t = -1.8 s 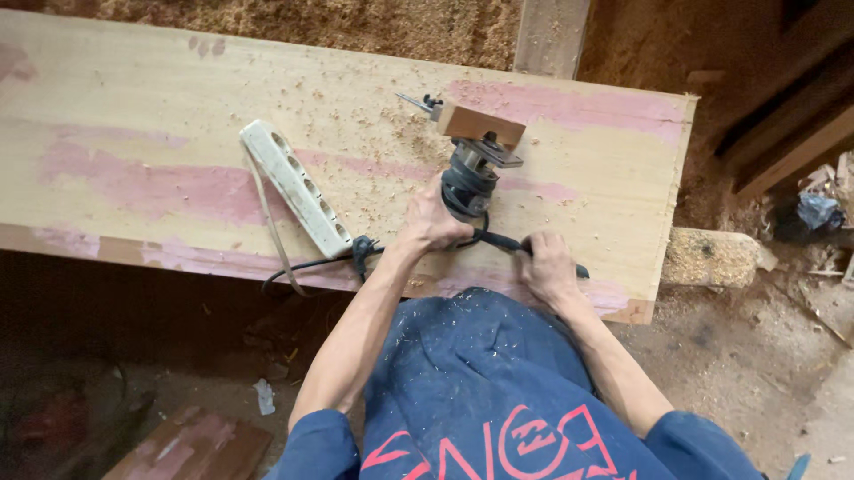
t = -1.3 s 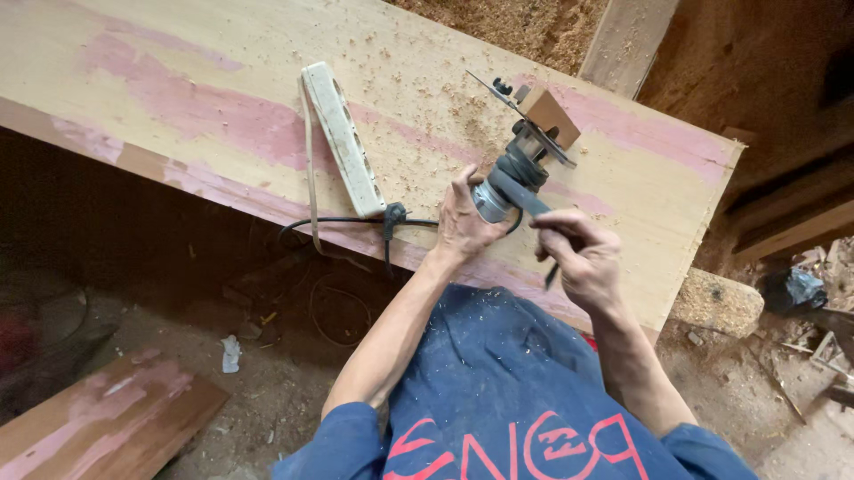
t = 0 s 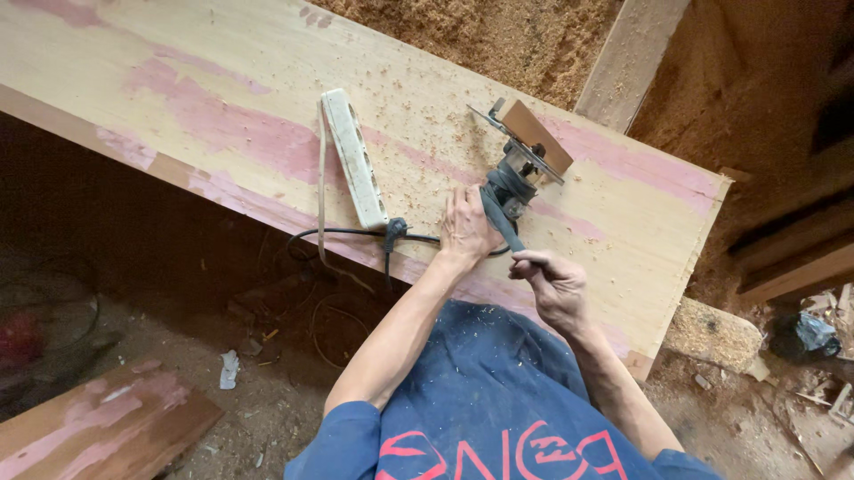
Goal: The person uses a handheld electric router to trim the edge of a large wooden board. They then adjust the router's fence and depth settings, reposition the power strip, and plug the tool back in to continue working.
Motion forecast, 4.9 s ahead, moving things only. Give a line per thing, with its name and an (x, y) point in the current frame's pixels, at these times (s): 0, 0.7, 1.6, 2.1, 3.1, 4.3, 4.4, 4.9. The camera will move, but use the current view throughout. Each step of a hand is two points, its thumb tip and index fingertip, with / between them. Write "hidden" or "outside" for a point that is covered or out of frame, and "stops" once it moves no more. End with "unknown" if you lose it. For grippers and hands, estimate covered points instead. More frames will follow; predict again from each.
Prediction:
trim router with wooden fence: (511, 184) (516, 187) (536, 225) (557, 382) (528, 249) (508, 266) (505, 267) (483, 274)
black rubber strap: (502, 224) (522, 223) (628, 264) (599, 198) (483, 237) (523, 325) (525, 337) (479, 304)
left hand: (504, 223)/(476, 189) (508, 237)/(481, 199) (548, 309)/(559, 268) (518, 425)/(553, 361) (515, 301)/(499, 274) (479, 251)/(473, 268) (475, 252)/(471, 272) (450, 258)/(470, 274)
right hand: (521, 263)/(513, 256) (575, 232)/(547, 257) outside (613, 77)/(628, 99) (478, 242)/(476, 267) (600, 359)/(592, 398) (622, 361)/(613, 394) (510, 268)/(511, 275)

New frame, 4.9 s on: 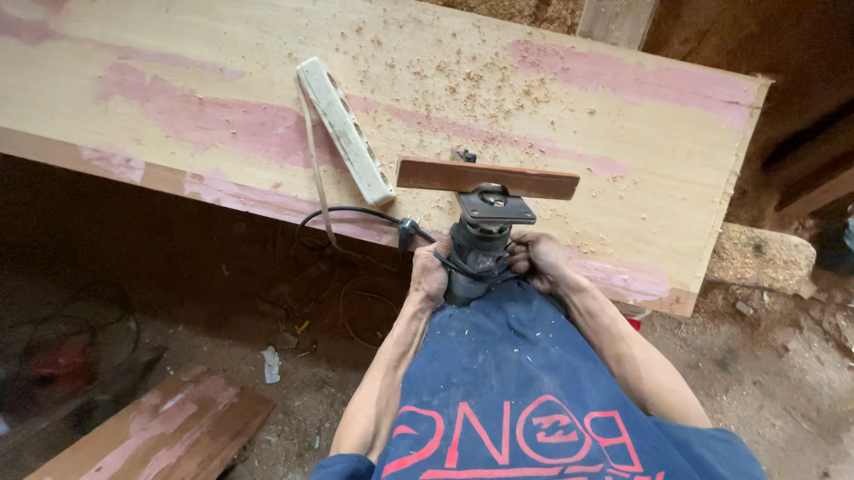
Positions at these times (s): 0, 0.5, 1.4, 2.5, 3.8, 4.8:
trim router with wooden fence: (480, 240) (507, 287) (499, 332) (504, 318) (550, 239) (559, 231)
black rubber strap: (480, 272) (459, 263) (466, 309) (470, 300) (517, 220) (509, 234)
left hand: (444, 230)/(468, 242) (458, 271)/(463, 252) (487, 310)/(502, 251) (499, 281)/(505, 286) (512, 240)/(506, 242) (511, 244)/(506, 238)
right hand: (508, 229)/(509, 236) (480, 251)/(477, 246) (494, 300)/(495, 294) (527, 312)/(520, 316) (510, 236)/(518, 195) (513, 241)/(506, 228)

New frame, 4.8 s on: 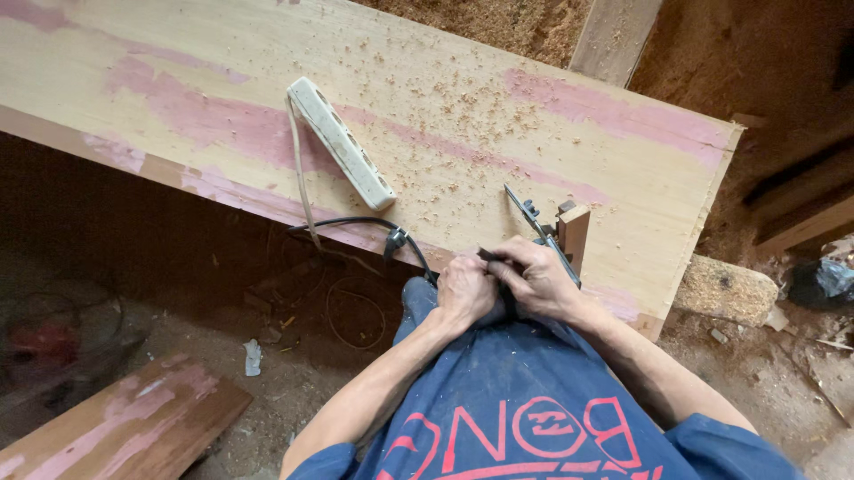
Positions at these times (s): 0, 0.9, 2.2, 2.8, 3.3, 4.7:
trim router with wooden fence: (540, 260) (517, 308) (489, 291) (469, 341) (472, 351) (481, 350)
black rubber strap: (491, 259) (492, 202) (479, 300) (440, 316) (445, 327) (458, 311)
left hand: (494, 269)/(489, 263) (543, 273)/(555, 251) (452, 270)/(459, 262) (460, 313)/(452, 258) (466, 324)/(453, 293) (490, 322)/(501, 272)
right hand: (493, 266)/(487, 254) (501, 224)/(492, 229) (524, 247)/(526, 259) (459, 299)/(457, 295) (468, 321)/(465, 317) (483, 330)/(473, 327)

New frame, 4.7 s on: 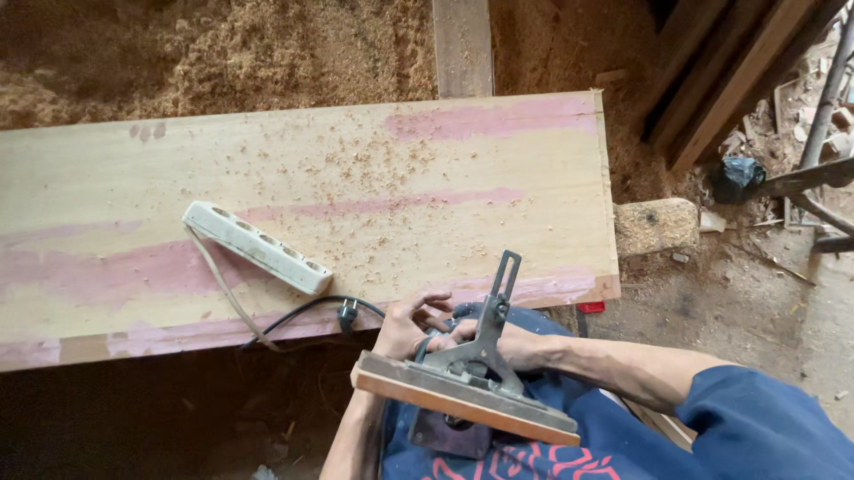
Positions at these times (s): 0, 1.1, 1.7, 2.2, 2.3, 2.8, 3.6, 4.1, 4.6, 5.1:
trim router with wooden fence: (460, 373) (425, 287) (554, 302) (465, 264) (449, 272) (422, 300) (416, 307) (440, 367) (496, 354) (459, 200)
black rubber strap: (424, 347) (421, 291) (553, 306) (467, 278) (450, 286) (425, 313) (419, 313) (446, 383) (498, 358) (457, 202)
white power strip: (258, 248) (258, 248) (258, 248) (258, 248) (258, 248) (258, 248) (258, 248) (258, 248) (258, 248) (288, 269)
left hand: (457, 345)/(449, 293) (399, 307)/(406, 289) (370, 351)/(388, 280) (498, 300)/(461, 245) (474, 307)/(451, 254) (413, 334)/(437, 272) (425, 339)/(420, 284) (474, 382)/(418, 348) (450, 428)/(455, 372) (369, 350)/(337, 330)
right hand: (454, 354)/(445, 355) (430, 324)/(405, 301) (569, 350)/(522, 285) (463, 331)/(466, 268) (459, 345)/(457, 272) (461, 319)/(450, 295) (415, 344)/(422, 304) (446, 398)/(444, 358) (504, 386)/(479, 347) (435, 216)/(447, 188)

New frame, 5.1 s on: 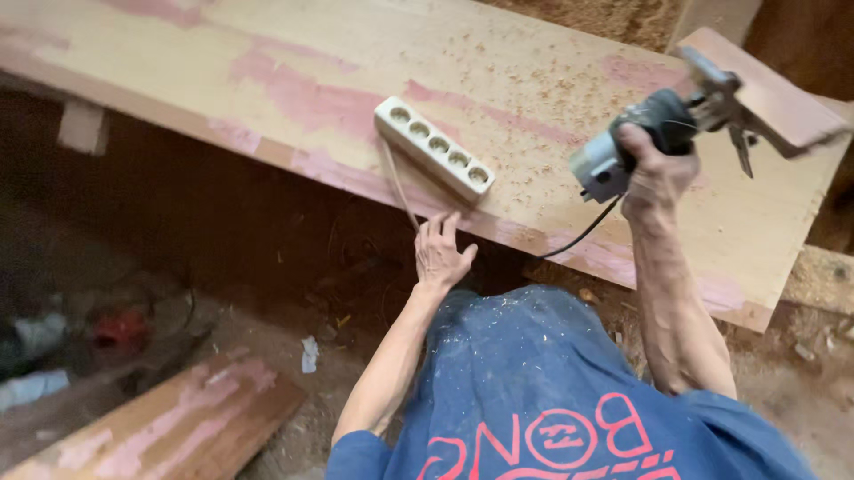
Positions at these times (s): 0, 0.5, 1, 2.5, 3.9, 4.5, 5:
trim router with wooden fence: (657, 127) (623, 135) (606, 138) (596, 119) stops
black rubber strap: (654, 128) (618, 137) (603, 139) (594, 121) stops
white power strip: (435, 147) (422, 146) (422, 146) (422, 146) (422, 146) (413, 141) (410, 140)
black power cord with plug: (554, 251) (559, 271) (561, 251) (481, 248) (458, 149) (444, 133) (434, 152)
left hand: (475, 247)/(458, 214) (516, 270)/(512, 246) (566, 260)/(560, 253) (534, 326)/(519, 312) (406, 258)/(397, 240) (416, 150)/(378, 112) (415, 150)/(379, 108)
right hand: (627, 129)/(653, 108) (588, 136)/(624, 142) (590, 160)/(597, 158) (457, 163)/(449, 185) (457, 161)/(455, 146) (453, 146)/(452, 124) (455, 159)/(438, 150)

